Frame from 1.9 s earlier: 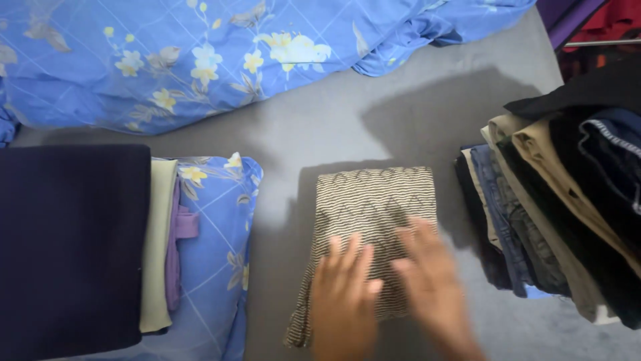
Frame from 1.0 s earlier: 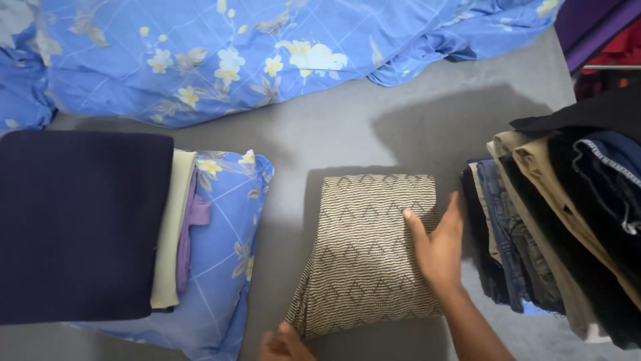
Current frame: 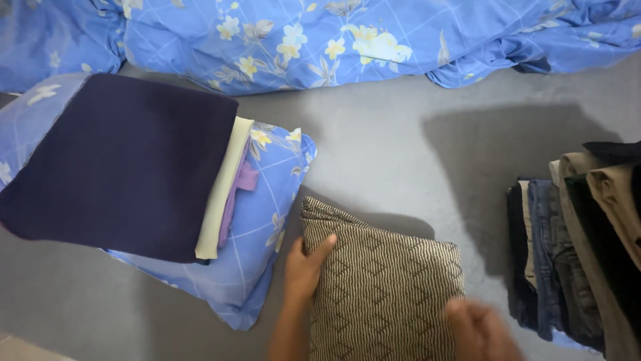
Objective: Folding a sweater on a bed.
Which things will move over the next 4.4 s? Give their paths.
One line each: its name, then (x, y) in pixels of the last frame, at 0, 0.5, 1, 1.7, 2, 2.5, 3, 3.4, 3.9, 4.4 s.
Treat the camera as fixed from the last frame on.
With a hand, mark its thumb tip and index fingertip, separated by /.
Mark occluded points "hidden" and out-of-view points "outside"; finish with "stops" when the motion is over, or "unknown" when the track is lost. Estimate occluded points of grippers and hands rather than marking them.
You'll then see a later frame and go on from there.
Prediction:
beige diamond-patterned sweater: (384, 293) (380, 296) (405, 294) (402, 293) (381, 303) (223, 240) (201, 189) (201, 207) (199, 173) (192, 196)
left hand: (334, 244)/(323, 240) (353, 308)/(343, 275) (418, 291)/(396, 268) (338, 280)/(321, 283) (316, 322)/(322, 304) (128, 286)/(143, 242) (304, 272)/(294, 258) (263, 268)/(278, 261) unknown
right hand: (450, 310)/(465, 304) (395, 293)/(421, 279) unknown

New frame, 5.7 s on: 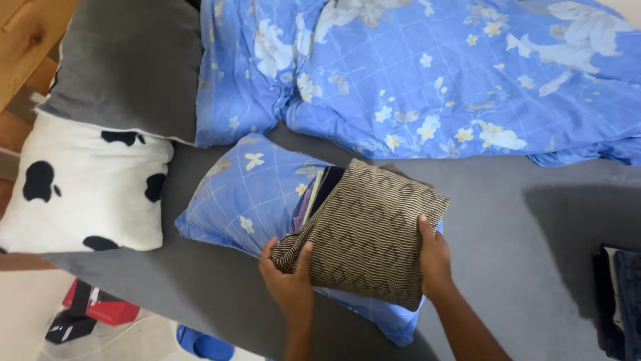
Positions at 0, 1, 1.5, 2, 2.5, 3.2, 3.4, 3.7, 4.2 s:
beige diamond-patterned sweater: (369, 233) (380, 230) (390, 219) (399, 223) (409, 235) (391, 226) (403, 220) stops
left hand: (307, 244)/(267, 241) (357, 189)/(326, 190) (362, 165)/(360, 158) (361, 167)/(367, 164) (434, 168)/(421, 159) (385, 202)/(394, 193) (395, 199)/(393, 190) (461, 254)/(454, 256) outside
right hand: (427, 218)/(415, 224) (415, 204)/(419, 217) (447, 162)/(417, 173) (460, 166)/(421, 180) (429, 188)/(430, 189) (372, 216)/(382, 191) (381, 214)/(379, 187) (462, 273)/(448, 261) outside

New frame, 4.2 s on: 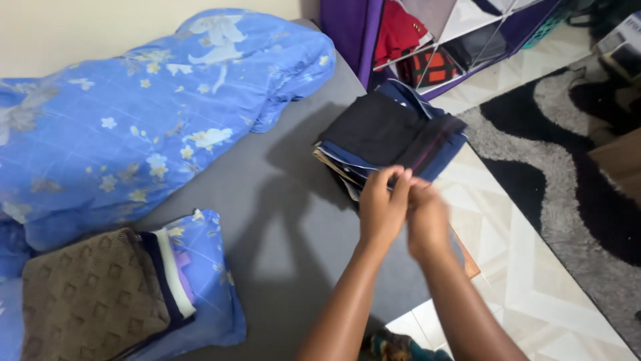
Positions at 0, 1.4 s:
black and navy trousers: (391, 130) outside
left hand: (408, 174)/(400, 169) outside
right hand: (413, 183)/(402, 180) outside

